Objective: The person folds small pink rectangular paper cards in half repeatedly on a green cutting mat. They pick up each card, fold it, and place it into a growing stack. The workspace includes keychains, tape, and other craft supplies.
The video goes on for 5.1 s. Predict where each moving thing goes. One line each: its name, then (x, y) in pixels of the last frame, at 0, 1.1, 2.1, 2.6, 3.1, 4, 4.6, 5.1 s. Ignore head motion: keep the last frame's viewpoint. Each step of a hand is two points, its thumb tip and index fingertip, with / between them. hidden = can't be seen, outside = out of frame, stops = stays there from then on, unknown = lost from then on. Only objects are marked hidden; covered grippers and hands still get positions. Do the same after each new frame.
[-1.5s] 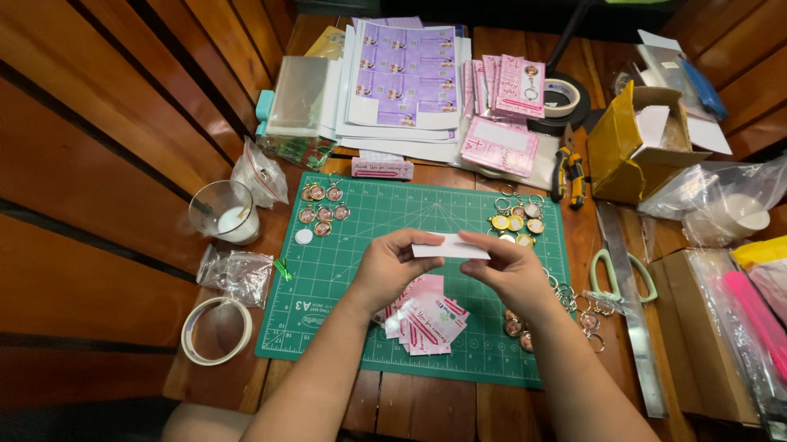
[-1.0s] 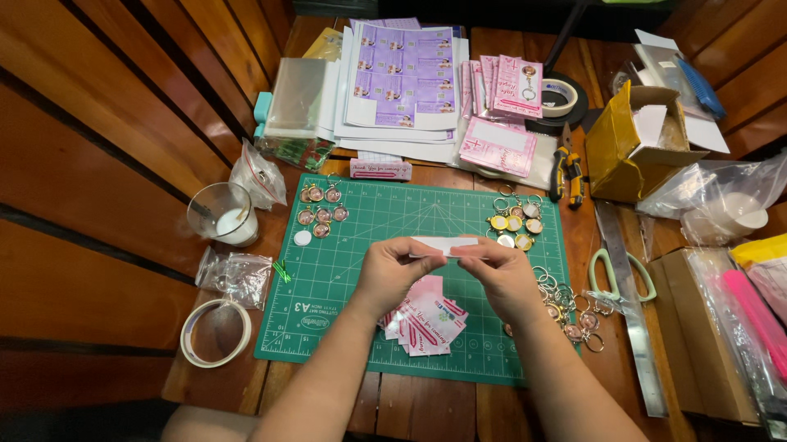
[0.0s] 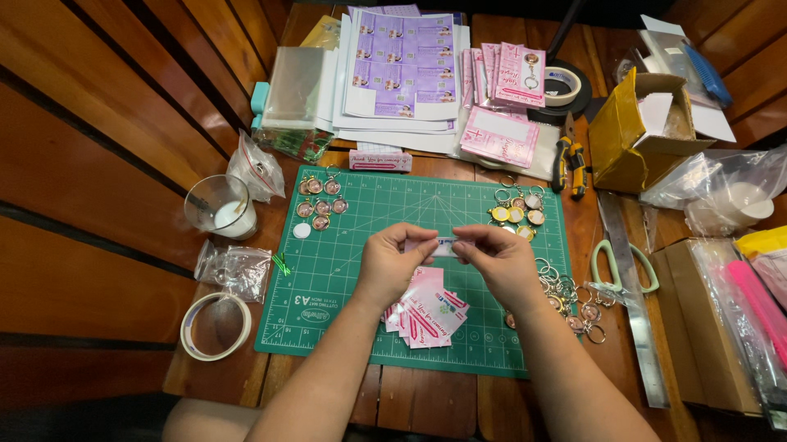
small pink paper card: (443, 248) (433, 220) (431, 221) (432, 221) (442, 222) (434, 221) (411, 208) (378, 191)
left hand: (439, 241)/(435, 232) (418, 217)/(422, 207) (421, 222)/(427, 217) (419, 221)/(427, 217) (440, 225)/(429, 218) (412, 226)/(411, 217) (388, 197)/(380, 212) (356, 191)/(354, 211)
right hand: (453, 246)/(455, 232) (450, 216)/(450, 208) (431, 222)/(438, 216) (456, 228)/(441, 216) (455, 229)/(441, 219) (458, 229)/(445, 211) (426, 234)/(434, 208) (411, 189)/(409, 176)

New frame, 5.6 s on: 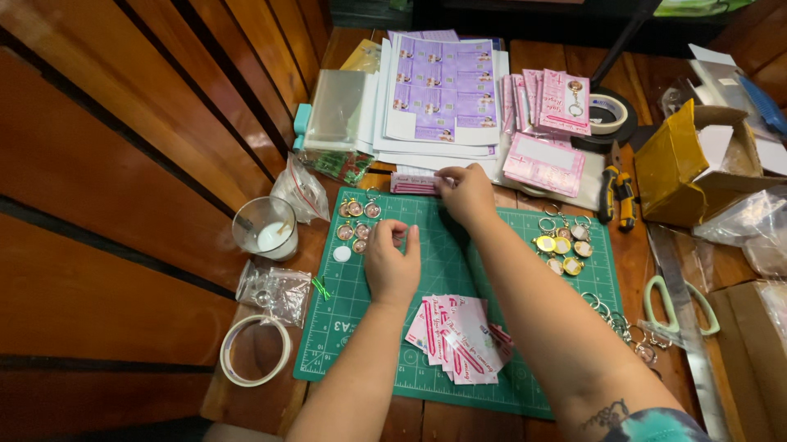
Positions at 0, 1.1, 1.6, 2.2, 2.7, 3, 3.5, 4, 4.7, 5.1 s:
small pink paper card: (478, 349) (468, 338) (487, 249) (489, 242) (484, 243) (483, 249) (485, 250) (484, 249) (482, 245) (475, 243)
left hand: (415, 228)/(404, 232) (425, 237)/(420, 237) (484, 245)/(474, 234) (488, 252)/(481, 237) (489, 248)/(478, 215) (486, 246)/(482, 232) (488, 251)/(483, 239) (481, 246)/(476, 237) (474, 241)/(471, 232) (467, 243)/(465, 235)
right hand: (437, 183)/(438, 176) (476, 348)/(481, 325) (496, 243)/(497, 236) (494, 256)/(497, 235) (495, 253)/(504, 225) (493, 250)/(501, 235) (493, 250)/(500, 236) (493, 254)/(494, 232) (496, 245)/(496, 233) (486, 243)/(485, 234)

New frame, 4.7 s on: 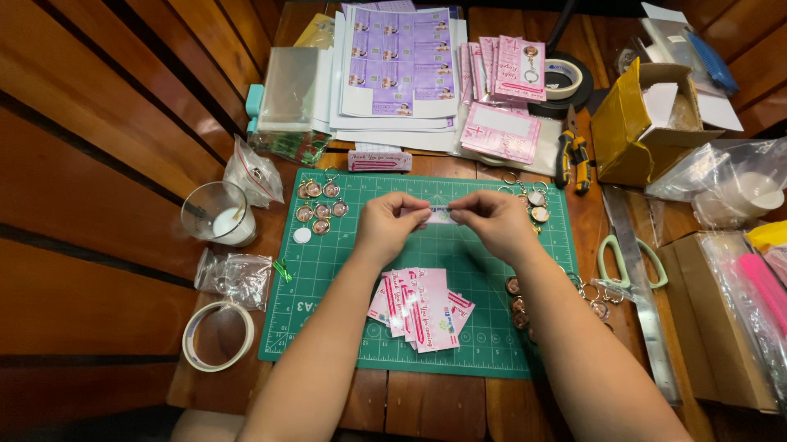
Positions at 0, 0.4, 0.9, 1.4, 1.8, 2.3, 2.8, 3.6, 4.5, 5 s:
small pink paper card: (439, 215) (437, 215) (433, 216) (433, 218) (437, 218) (438, 217) (431, 217) (420, 205) (378, 156) (379, 162)
left hand: (431, 212)/(427, 203) (428, 215)/(425, 208) (426, 217)/(428, 212) (424, 218)/(427, 213) (426, 218)/(429, 214) (428, 223)/(426, 212) (402, 227)/(412, 200) (403, 200)/(386, 215) (372, 200)/(370, 213) (375, 203)/(370, 212)
right hand: (452, 215)/(452, 203) (447, 214)/(446, 206) (440, 214)/(440, 209) (443, 221)/(443, 207) (458, 222)/(441, 209) (456, 221)/(442, 211) (457, 220)/(441, 210) (434, 218)/(434, 191) (392, 152)/(394, 141) (409, 218)/(414, 198)

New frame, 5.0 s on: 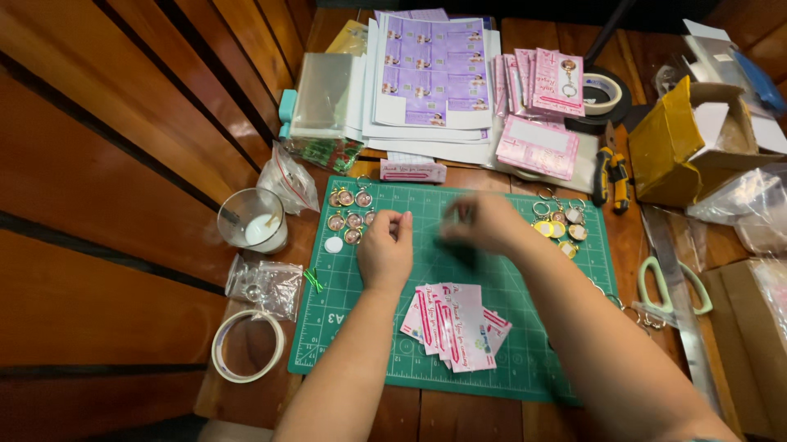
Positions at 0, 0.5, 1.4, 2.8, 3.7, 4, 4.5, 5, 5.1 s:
small pink paper card: (469, 327) (473, 326) (478, 216) (465, 221) stops
left hand: (410, 214)/(404, 223) (412, 218)/(406, 225) (490, 230)/(480, 202) (475, 234)/(459, 210) (477, 233)/(469, 217) (473, 227)/(467, 216) (468, 221)/(465, 211) (455, 221)/(455, 211) (455, 222)/(456, 214)
right hand: (443, 229)/(448, 209) (474, 352)/(470, 297) (499, 220)/(497, 204) (488, 233)/(492, 219) (485, 229)/(486, 214) (484, 228)/(488, 205) (489, 225)/(490, 212) stops

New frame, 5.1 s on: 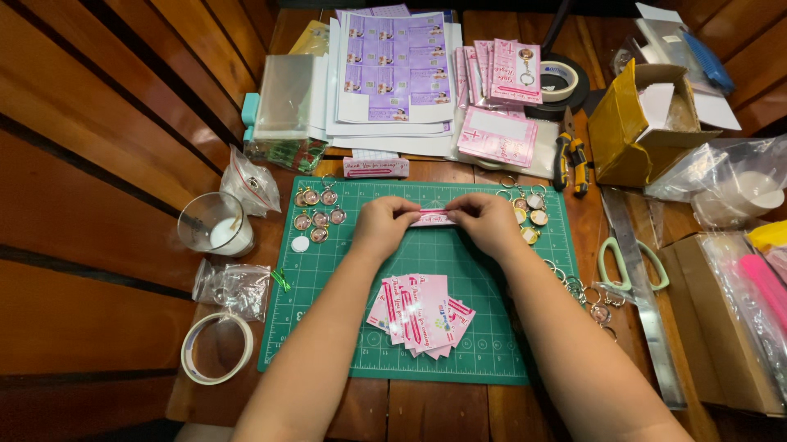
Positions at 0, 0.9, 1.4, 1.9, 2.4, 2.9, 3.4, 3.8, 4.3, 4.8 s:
small pink paper card: (433, 217) (430, 218) (429, 219) (438, 219) (430, 219) (436, 219) (420, 191) (375, 154) (376, 168) (376, 168)
left hand: (419, 214)/(419, 207) (420, 216)/(422, 213) (419, 217)/(423, 214) (438, 222)/(427, 213) (411, 225)/(422, 213) (424, 229)/(422, 211) (419, 205)/(414, 207) (394, 222)/(389, 215) (402, 232)/(399, 224) (399, 233)/(397, 227)
right hand: (449, 215)/(446, 203) (433, 218)/(438, 211) (447, 222)/(441, 210) (454, 223)/(442, 214) (457, 221)/(441, 214) (467, 221)/(441, 215) (421, 198)/(429, 191) (390, 156)/(389, 148) (405, 214)/(410, 208) (435, 323)/(436, 288)

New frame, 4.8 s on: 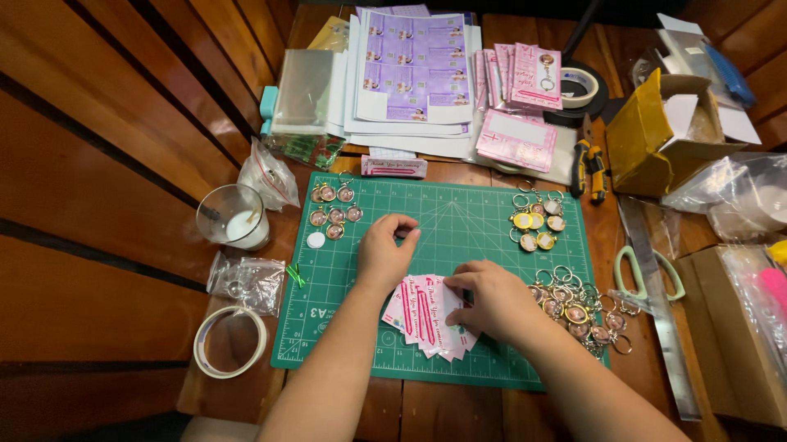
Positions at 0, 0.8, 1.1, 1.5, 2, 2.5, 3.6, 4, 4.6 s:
small pink paper card: (453, 314) (458, 214) (464, 209) (459, 211) (452, 208) (451, 219) (454, 217) (456, 214) (450, 218)
left hand: (417, 233)/(415, 227) (471, 222)/(459, 202) (459, 228)/(450, 205) (455, 225)/(443, 203) (460, 214)/(449, 194) (453, 215)/(447, 207) (448, 208)/(445, 202) (447, 205)/(443, 200) (428, 216)/(431, 205)
right hand: (451, 324)/(452, 289) (460, 214)/(463, 210) (465, 227)/(470, 195) (470, 237)/(472, 208) (468, 217)/(470, 212) (463, 217)/(468, 205) (468, 217)/(471, 202) stops

